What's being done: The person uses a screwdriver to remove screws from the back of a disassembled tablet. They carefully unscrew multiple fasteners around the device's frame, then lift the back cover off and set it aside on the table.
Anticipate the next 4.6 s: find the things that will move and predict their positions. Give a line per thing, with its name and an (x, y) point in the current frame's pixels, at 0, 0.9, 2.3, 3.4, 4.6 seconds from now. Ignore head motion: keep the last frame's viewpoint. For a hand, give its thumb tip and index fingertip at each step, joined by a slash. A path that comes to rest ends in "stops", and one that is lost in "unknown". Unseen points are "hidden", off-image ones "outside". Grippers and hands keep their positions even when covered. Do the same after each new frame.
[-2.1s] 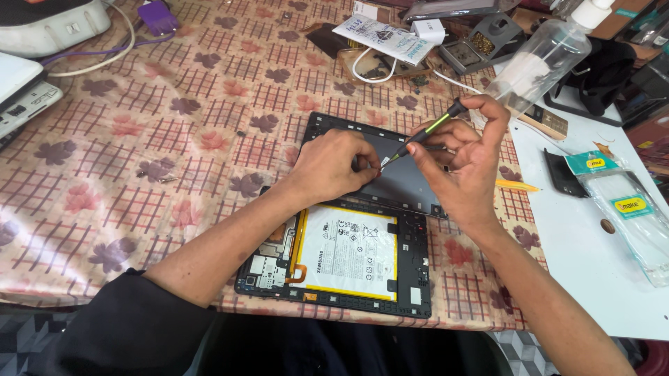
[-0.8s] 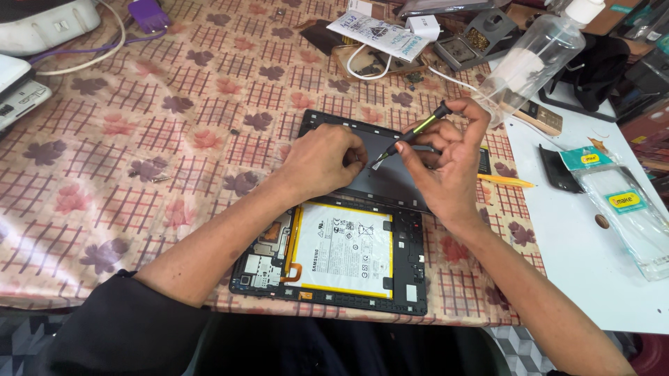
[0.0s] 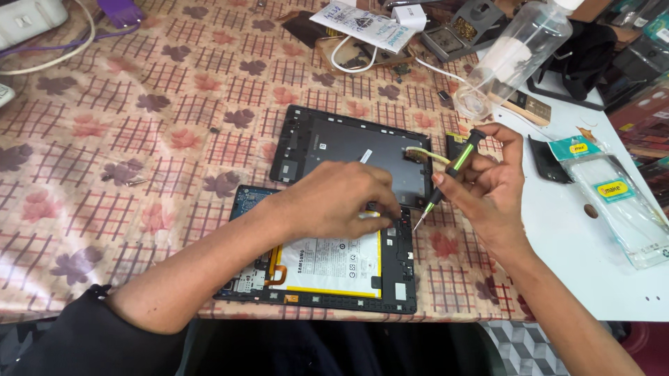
left hand: (385, 226)/(392, 218) (389, 241)/(397, 225) stops
right hand: (438, 179)/(478, 133) (438, 180)/(477, 137) (440, 184)/(487, 136) (446, 188)/(494, 147) (446, 197)/(491, 158)

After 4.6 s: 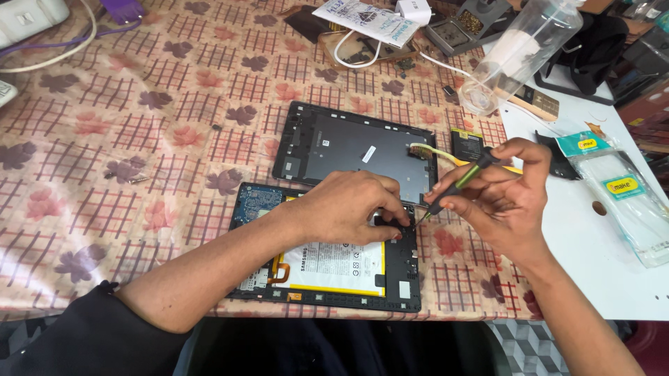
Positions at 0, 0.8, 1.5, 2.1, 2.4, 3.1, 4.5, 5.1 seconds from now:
black and green precision screwdriver: (457, 186) (462, 196) (464, 199) (460, 195) (456, 199) (448, 195) (394, 125) (438, 192)
left hand: (396, 239)/(398, 228) (397, 240)/(401, 229) (395, 241)/(400, 229) (392, 241)/(398, 229) (392, 239)/(399, 228) (333, 145)/(347, 140) (342, 168)/(352, 165) (378, 234)/(393, 233)
right hand: (451, 196)/(497, 158) (450, 205)/(500, 172) (446, 195)/(512, 160) (443, 195)/(505, 162) (432, 211)/(485, 171) (438, 210)/(478, 170) (383, 144)/(426, 92) (429, 198)/(467, 141)

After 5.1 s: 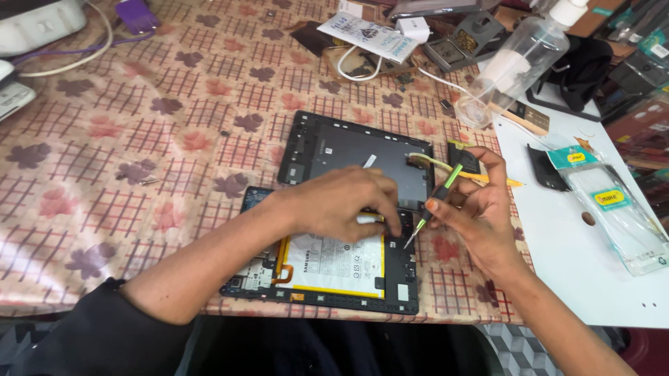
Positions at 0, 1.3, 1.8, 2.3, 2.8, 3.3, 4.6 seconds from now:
black and green precision screwdriver: (438, 197) (436, 199) (436, 198) (439, 199) (438, 227) (446, 230) (443, 224)
left hand: (380, 237)/(395, 237) (383, 247)/(394, 245) (385, 248)/(394, 245) (383, 249)/(393, 247) (382, 248)/(393, 243) (383, 249)/(393, 245) (378, 203)/(385, 200)
right hand: (429, 203)/(467, 149) (427, 210)/(457, 153) (426, 211)/(458, 154) (428, 212)/(465, 154) (433, 243)/(454, 204) (432, 241)/(488, 202) (436, 238)/(468, 198)

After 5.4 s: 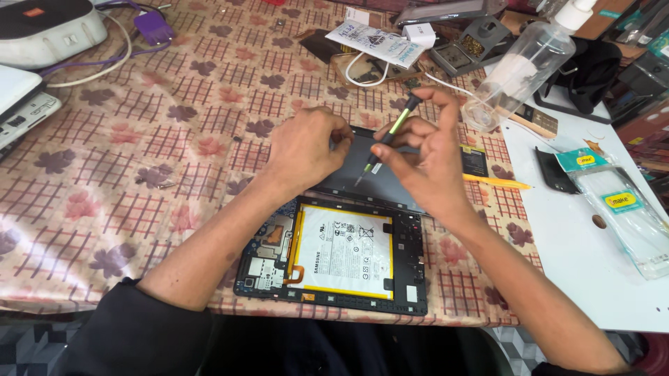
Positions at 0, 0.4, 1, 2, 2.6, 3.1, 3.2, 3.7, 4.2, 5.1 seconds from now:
black and green precision screwdriver: (389, 136) (370, 143) (392, 137) (425, 198) (420, 242) (420, 245) (423, 250) (428, 285) (436, 246) (357, 365)
left hand: (346, 144)/(347, 139) (335, 135)/(339, 135) (351, 177)/(357, 165) (351, 189)/(355, 182) (379, 261)/(395, 248) (377, 262)/(391, 251) (379, 262)/(392, 252) (379, 263)/(393, 254) (379, 256)/(391, 249) (382, 258)/(395, 249)
right hand: (379, 149)/(415, 95) (360, 155)/(393, 104) (384, 141)/(427, 95) (420, 210)/(449, 154) (417, 254)/(438, 194) (418, 260)/(441, 197) (419, 263)/(446, 200) (416, 310)/(441, 267) (431, 262)/(470, 207) (368, 369)/(365, 364)

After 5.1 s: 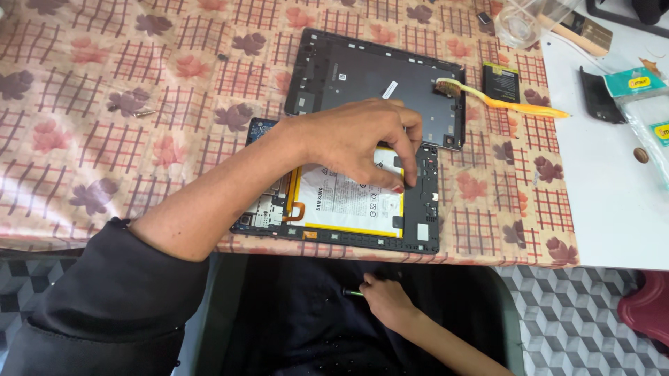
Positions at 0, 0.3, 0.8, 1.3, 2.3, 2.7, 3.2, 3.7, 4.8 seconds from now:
black and green precision screwdriver: (362, 295) (353, 293) (462, 279) (411, 104) (455, 52) (460, 50) (432, 157) (410, 175) (410, 176)
left hand: (393, 194)/(408, 185) (393, 194)/(408, 184) (390, 190)/(410, 177) (392, 125)/(397, 116) (384, 121)/(388, 114) (387, 125)/(391, 121) (396, 196)/(409, 164) (383, 172)/(400, 153) (384, 173)/(401, 149)
right hand: (372, 298)/(369, 293) (366, 293)/(362, 286) (476, 296)/(454, 278) (426, 118)/(423, 96) (429, 73)/(494, 11) (435, 69)/(504, 4) (431, 186)/(444, 89) (406, 195)/(415, 113) (407, 196)/(415, 111)

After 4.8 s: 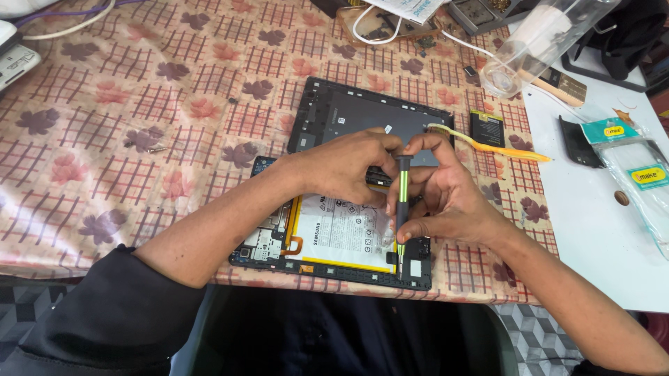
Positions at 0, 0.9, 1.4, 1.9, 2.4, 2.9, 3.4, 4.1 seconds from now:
black and green precision screwdriver: (402, 212) (402, 212) (402, 212) (402, 211) (415, 225) (423, 243) (415, 232) (435, 264)
left hand: (378, 209)/(394, 187) (376, 209)/(393, 188) (377, 208)/(394, 193) (377, 208)/(395, 191) (384, 214)/(399, 197) (387, 217)/(402, 199) stops
right hand: (400, 231)/(405, 154) (400, 231)/(406, 156) (399, 230)/(407, 156) (399, 230)/(406, 155) (409, 255)/(436, 179) (416, 275)/(439, 222) (408, 270)/(428, 199) (437, 286)/(447, 259)

